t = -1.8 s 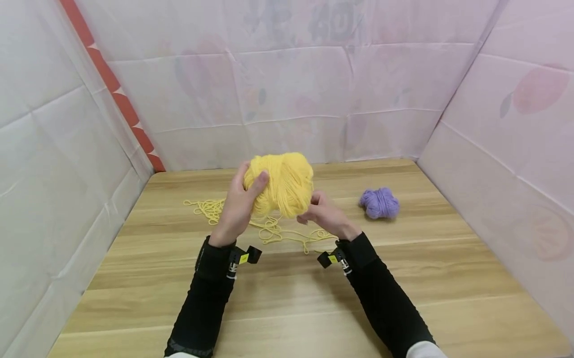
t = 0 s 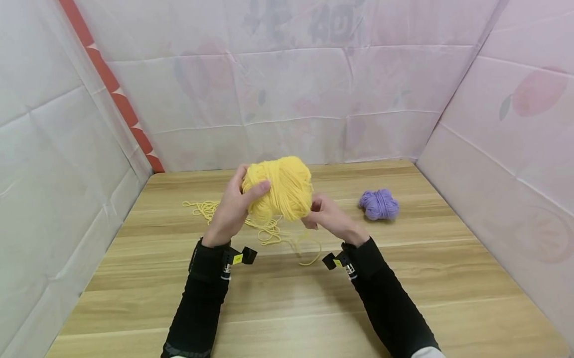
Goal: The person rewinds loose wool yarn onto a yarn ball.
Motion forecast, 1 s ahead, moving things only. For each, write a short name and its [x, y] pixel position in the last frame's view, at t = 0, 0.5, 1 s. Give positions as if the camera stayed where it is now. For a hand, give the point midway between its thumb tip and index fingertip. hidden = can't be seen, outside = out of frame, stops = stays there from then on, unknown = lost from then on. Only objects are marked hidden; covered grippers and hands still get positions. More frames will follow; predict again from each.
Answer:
yellow yarn ball: [279, 188] [287, 220] hidden
loose yellow yarn: [265, 230] [214, 210] hidden
left hand: [274, 178] [295, 208] unknown
right hand: [305, 219] [314, 204] unknown

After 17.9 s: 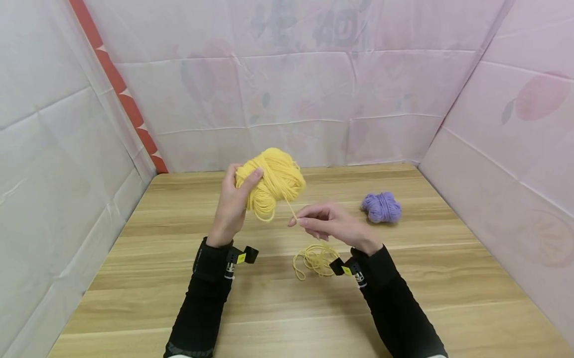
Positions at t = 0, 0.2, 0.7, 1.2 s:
yellow yarn ball: [271, 182] [274, 183] [286, 204] hidden
left hand: [264, 170] [268, 171] [286, 185] unknown
right hand: [304, 226] [303, 225] [316, 219] unknown

